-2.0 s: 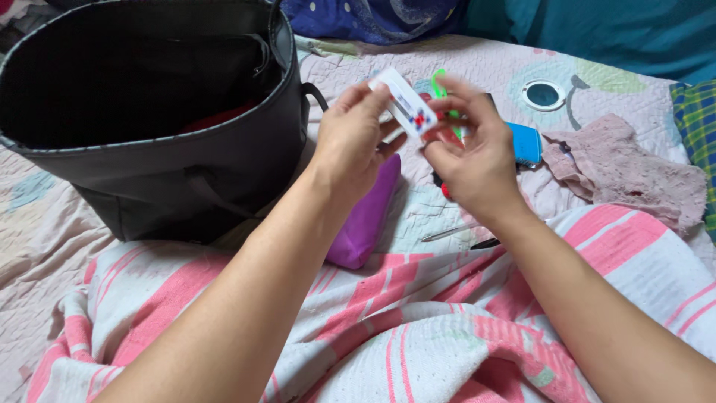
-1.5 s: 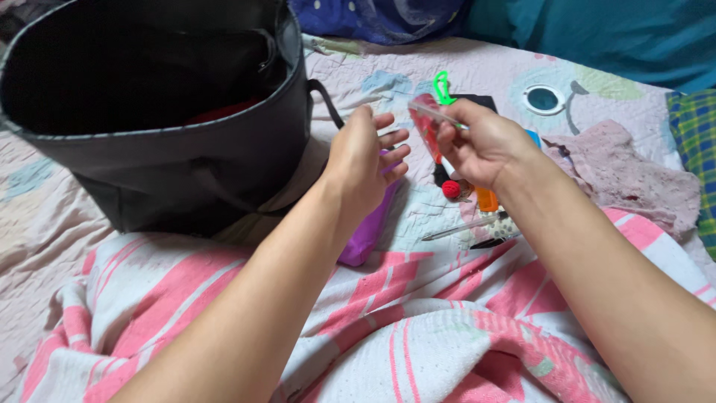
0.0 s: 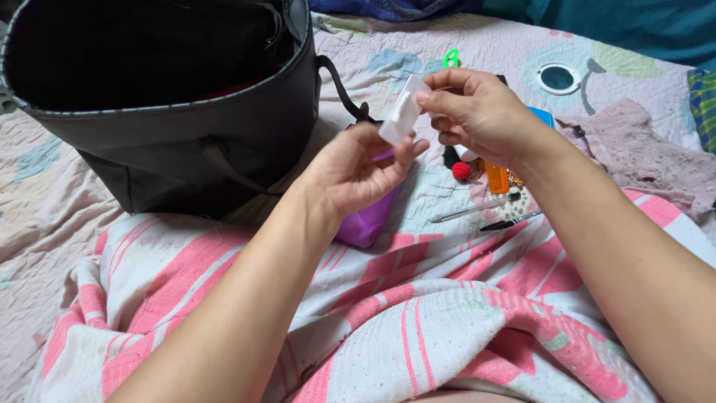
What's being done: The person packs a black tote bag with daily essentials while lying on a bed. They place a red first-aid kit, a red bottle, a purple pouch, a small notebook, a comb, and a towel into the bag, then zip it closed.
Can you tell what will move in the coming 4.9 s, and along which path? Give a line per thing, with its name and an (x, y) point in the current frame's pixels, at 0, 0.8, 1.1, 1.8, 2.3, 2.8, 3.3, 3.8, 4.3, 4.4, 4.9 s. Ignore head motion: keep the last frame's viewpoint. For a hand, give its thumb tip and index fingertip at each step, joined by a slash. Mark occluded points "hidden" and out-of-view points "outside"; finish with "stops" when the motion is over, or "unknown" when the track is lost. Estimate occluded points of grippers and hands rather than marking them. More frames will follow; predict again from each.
small white printed card: (404, 110) (198, 38) hidden hidden hidden hidden hidden hidden hidden hidden hidden
pair of pens: (490, 217) hidden hidden (461, 219) (420, 103) (303, 28) (213, 90) hidden hidden hidden hidden
blue spiral notebook: (541, 118) (541, 118) (541, 118) (541, 118) (541, 118) (541, 118) (541, 118) (541, 118) (541, 118) (541, 118) (513, 136)
red bottle with white cap: (432, 113) (432, 113) (432, 113) (432, 113) (432, 113) (432, 113) (432, 113) (432, 113) (417, 109) (406, 112) (417, 124)
left hand: (381, 130)/(403, 136) (168, 63)/(162, 52) (195, 61)/(195, 51) (371, 115)/(384, 113) (383, 77)/(363, 54) (259, 12)/outside (144, 39)/(145, 29) (284, 40)/(299, 33) (398, 151)/(412, 144) (383, 163)/(397, 156) (390, 185)/(399, 181)
right hand: (423, 97)/(418, 92) (208, 22)/(209, 14) (267, 25)/(246, 3) (482, 223)/(476, 210) (425, 114)/(403, 127) (344, 39)/(334, 58) (226, 101)/(220, 69) (458, 161)/(480, 134) (410, 147)/(435, 151) (420, 149)/(446, 146) (505, 154)/(500, 111)

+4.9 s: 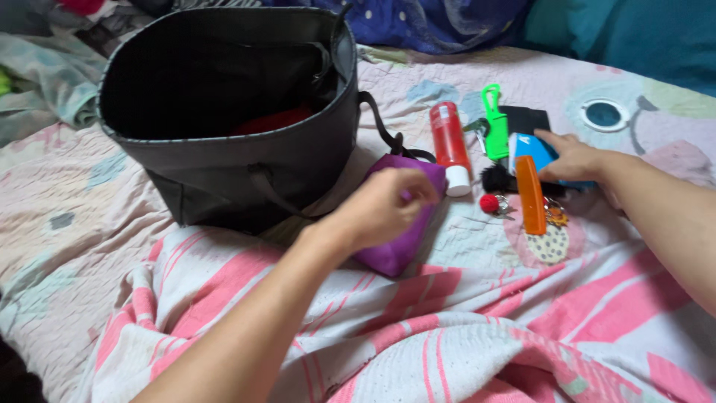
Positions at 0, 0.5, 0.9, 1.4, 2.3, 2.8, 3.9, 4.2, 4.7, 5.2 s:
blue spiral notebook: (548, 160) (467, 108) hidden hidden (410, 131) (359, 133) (143, 140) hidden hidden hidden
pale pink towel: (677, 166) (657, 170) (646, 173) (418, 133) (468, 181) (479, 263) (473, 253) stops
red bottle with white cap: (450, 147) (450, 147) (450, 147) (450, 147) (450, 147) (450, 147) (450, 147) (450, 147) (466, 114) (448, 93)
black tote bag: (229, 121) (229, 121) (229, 121) (229, 121) (229, 121) (229, 121) (210, 125) (194, 126) (227, 125) (227, 125)
left hand: (421, 204)/(430, 200) (466, 142)/(462, 137) (427, 131)/(423, 125) (398, 95)/(424, 83) (458, 114)/(446, 116) (368, 113)/(377, 137) (233, 189)/(233, 164) (216, 144)/(216, 100) (396, 177)/(410, 163) (456, 151)/(443, 128)
right hand: (541, 175)/(538, 132) (500, 90)/(490, 93) (625, 183)/(624, 206) (433, 100)/(436, 84) (455, 116)/(447, 95) (442, 222)/(415, 206) (254, 114)/(232, 91) (331, 35)/(329, 29) (476, 124)/(499, 104) (499, 31)/(486, 50)

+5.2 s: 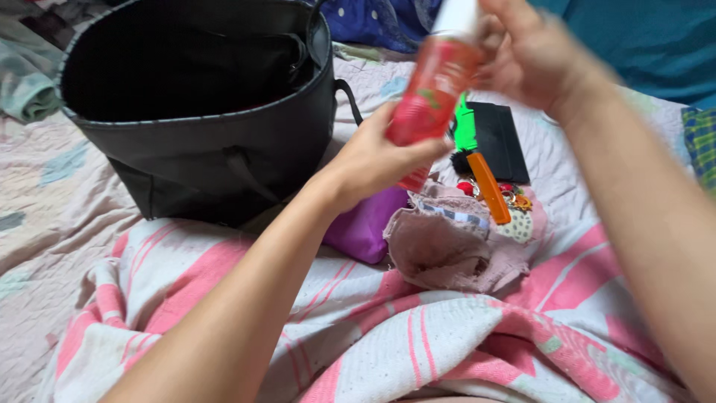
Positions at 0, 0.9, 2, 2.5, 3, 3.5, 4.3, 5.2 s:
pale pink towel: (453, 241) (431, 123) (431, 104) (444, 97) (498, 104) (441, 117) (478, 139) (484, 224)
red bottle with white cap: (436, 81) (424, 111) (454, 153) (443, 160) (450, 136) (445, 177) (433, 166) (216, 35)
black tote bag: (199, 112) (199, 112) (199, 112) (199, 112) (199, 112) (199, 112) (199, 112) (231, 111)
left hand: (440, 140)/(427, 119) (425, 124)/(413, 120) (424, 121)/(467, 160) (449, 127)/(447, 155) (413, 116)/(457, 140) (426, 150)/(436, 186) (410, 145)/(438, 179) (83, 91)/(74, 49)
right hand: (478, 32)/(465, 50) (441, 68)/(473, 77) (482, 56)/(463, 45) (481, 56)/(475, 55) (435, 86)/(438, 77) (442, 82)/(433, 86) (468, 111)/(470, 100) outside

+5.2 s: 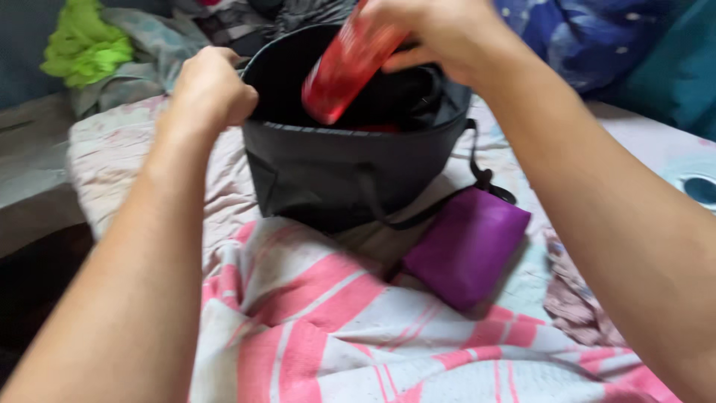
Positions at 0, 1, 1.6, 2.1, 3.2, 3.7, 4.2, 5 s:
red bottle with white cap: (352, 58) (297, 101) stops
black tote bag: (352, 129) (354, 125) (384, 120) stops
orange charm keychain with red bell: hidden hidden hidden hidden (641, 252) (694, 163) (705, 111) (625, 197)
red and black pompom keychain: (567, 243) (567, 243) (567, 243) (562, 222) (551, 187) stops
left hand: (239, 94)/(239, 59) (247, 90)/(241, 75) (310, 57)/(288, 18) (463, 242)/(451, 198) (495, 224)/(492, 212) (564, 191)/(559, 181) (651, 121)/(662, 127) (584, 86)/(563, 89)
right hand: (374, 30)/(372, 28) (436, 76)/(436, 27) (526, 46)/(543, 24) (551, 239)/(556, 225) (645, 255)/(640, 236) (713, 154)/(692, 156) unknown

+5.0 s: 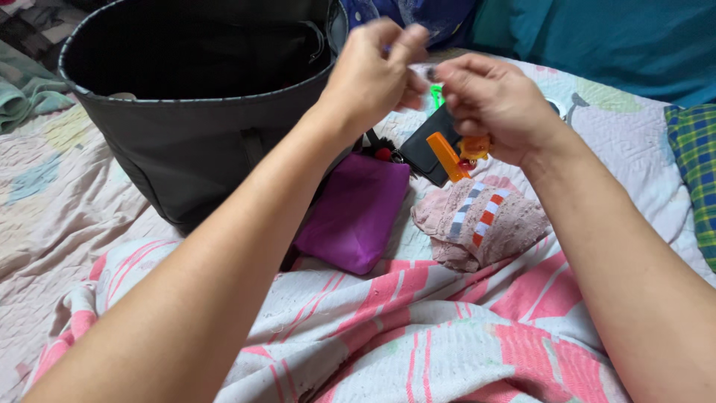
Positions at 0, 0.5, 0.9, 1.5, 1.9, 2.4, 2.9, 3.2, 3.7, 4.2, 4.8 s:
black tote bag: (201, 110) (233, 104) (217, 125) (231, 132) (227, 136) (237, 124) (228, 129) (227, 126) (229, 126) (225, 128) (242, 142)
orange charm keychain with red bell: (472, 146) (499, 100) (469, 128) (438, 118) (447, 107) (545, 125) (546, 142) (547, 156) (550, 189) stops
left hand: (419, 42)/(404, 48) (271, 170)/(296, 133) (316, 94)/(315, 101) (355, 87)/(356, 66) (357, 93)/(354, 70) (368, 64)/(366, 56) (379, 70)/(378, 55) (377, 75)/(377, 58) (393, 75)/(407, 61) (368, 81)/(379, 55) (470, 104)/(477, 116)
right hand: (453, 65)/(448, 79) (513, 0)/(518, 10) (457, 45)/(448, 33) (396, 58)/(399, 64) (410, 53)/(400, 47) (533, 67)/(524, 71) (442, 56)/(424, 59) (430, 64)/(420, 48) (435, 57)/(425, 51) (485, 58)/(474, 54) (479, 83)/(472, 84)

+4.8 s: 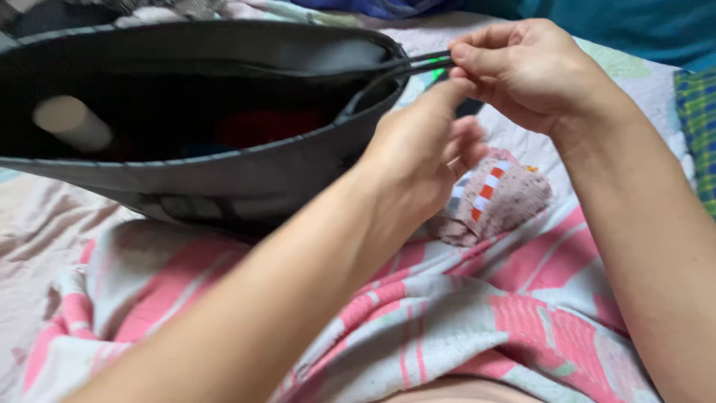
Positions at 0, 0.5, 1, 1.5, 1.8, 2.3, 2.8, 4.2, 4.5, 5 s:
black tote bag: (201, 129) (224, 131) (223, 133) (222, 126) (228, 124) (224, 124) (218, 123) (198, 123) (202, 119) (205, 116)
orange charm keychain with red bell: (531, 169) (531, 169) (531, 169) (531, 169) (531, 169) (531, 169) (515, 144) (436, 113) (453, 137) (476, 120)
left hand: (448, 77)/(457, 89) (418, 61)/(422, 77) (417, 62)/(409, 78) (411, 42)/(410, 65) (416, 34)/(418, 60) (415, 37)/(413, 66) (408, 24)/(401, 46) (413, 22)/(408, 46) (417, 21)/(416, 50) (429, 25)/(423, 51)
right hand: (458, 52)/(451, 54) (457, 68)/(447, 66) (450, 59)/(442, 71) (444, 47)/(440, 68) (464, 35)/(455, 56) (524, 33)/(519, 42) (515, 125)/(513, 120) (466, 31)/(457, 26) (462, 29)/(457, 30) (465, 34)/(464, 26)

